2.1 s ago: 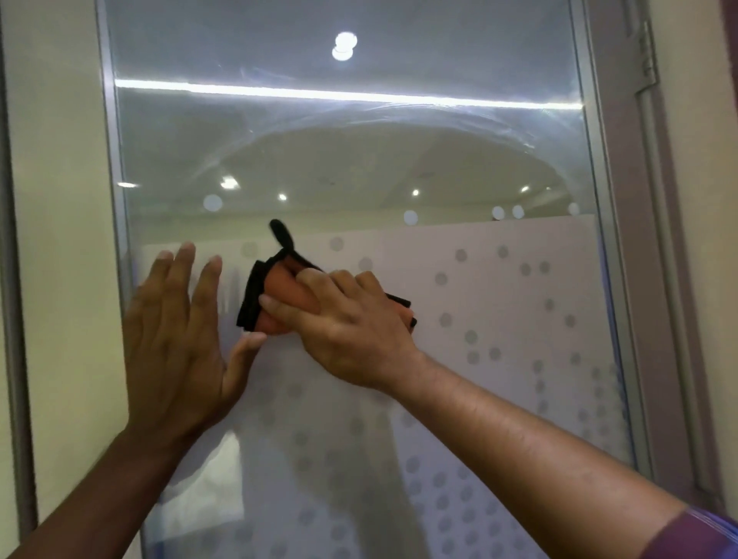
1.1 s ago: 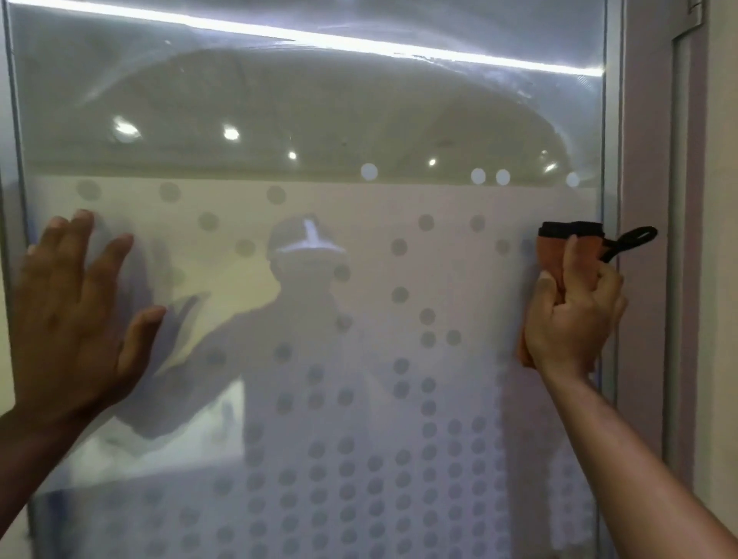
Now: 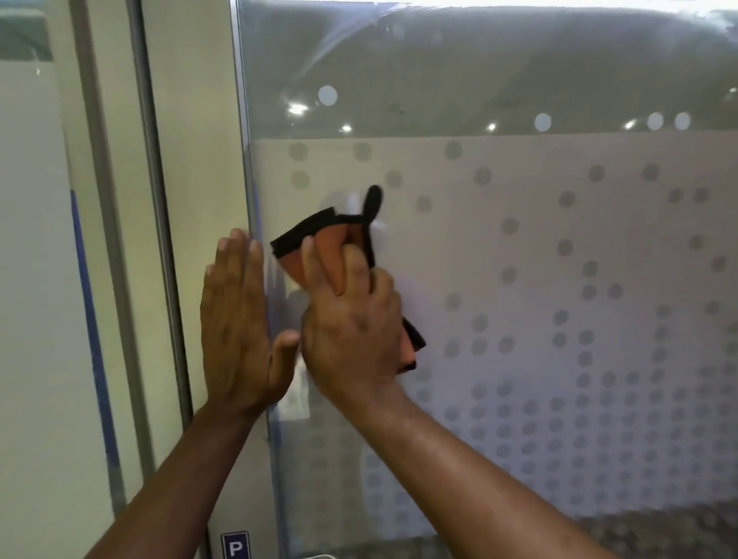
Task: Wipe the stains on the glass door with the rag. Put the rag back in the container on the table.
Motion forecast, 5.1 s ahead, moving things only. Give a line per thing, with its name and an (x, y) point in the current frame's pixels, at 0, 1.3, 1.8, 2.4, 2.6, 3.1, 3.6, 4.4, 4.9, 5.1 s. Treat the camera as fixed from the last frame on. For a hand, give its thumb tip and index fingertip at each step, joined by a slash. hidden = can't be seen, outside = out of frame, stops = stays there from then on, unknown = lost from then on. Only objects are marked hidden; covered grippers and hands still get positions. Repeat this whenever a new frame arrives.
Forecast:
orange rag with black trim: (340, 277) (717, 287) outside (551, 375) (470, 384) (348, 394) (314, 468) outside hidden hidden
left hand: (296, 320)/(248, 243) (401, 341)/(359, 279) (404, 341)/(360, 281) (335, 370)/(296, 307) (331, 370)/(289, 310) (308, 390)/(272, 313) outside/(250, 491) outside unknown
right hand: (317, 299)/(314, 245) (699, 316)/(723, 258) (710, 367)/outside (518, 396)/(533, 349) (443, 410)/(452, 357) (320, 420)/(338, 360) (306, 438)/(385, 378) outside unknown

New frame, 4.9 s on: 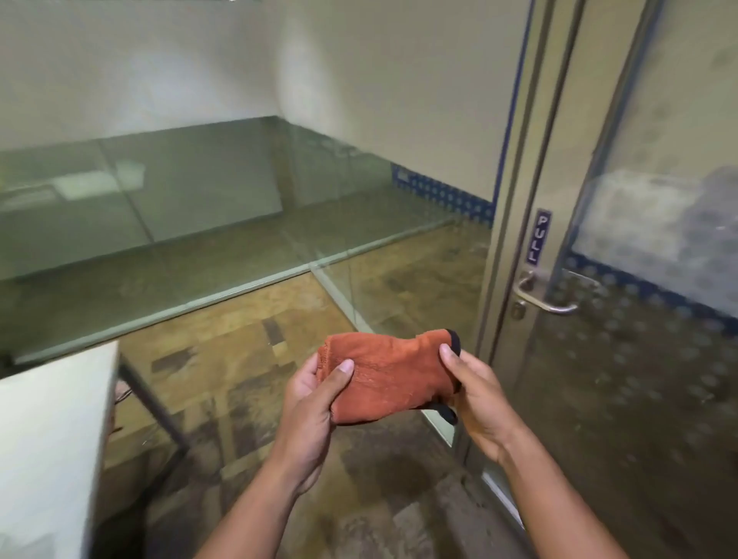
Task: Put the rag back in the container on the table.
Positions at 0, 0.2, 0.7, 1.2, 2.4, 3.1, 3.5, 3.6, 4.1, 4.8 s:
orange rag with black trim: (387, 376) (299, 415) outside outside outside outside outside stops
left hand: (350, 362)/(356, 343) (270, 395)/(279, 376) outside outside outside outside outside outside outside outside
right hand: (438, 349)/(423, 350) (361, 374)/(360, 369) (100, 494)/(96, 502) outside outside outside outside outside outside outside

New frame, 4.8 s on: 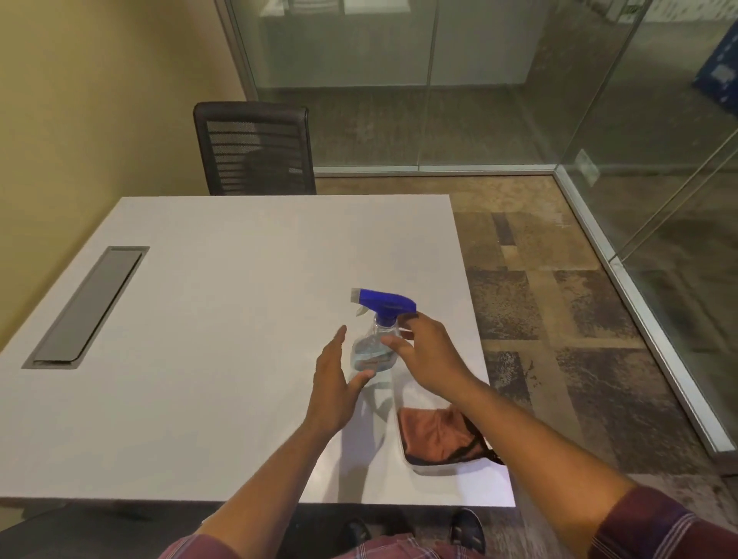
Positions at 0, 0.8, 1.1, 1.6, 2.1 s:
spray bottle with blue trigger: (378, 339) (444, 359) (442, 364) stops
left hand: (370, 368)/(343, 332) (414, 413)/(408, 383) (417, 414)/(410, 385) (425, 417)/(411, 374) (479, 424)/(458, 378)
right hand: (384, 338)/(385, 323) (450, 358)/(451, 344) (447, 364)/(449, 349) (456, 410)/(470, 376) (493, 421)/(527, 386)

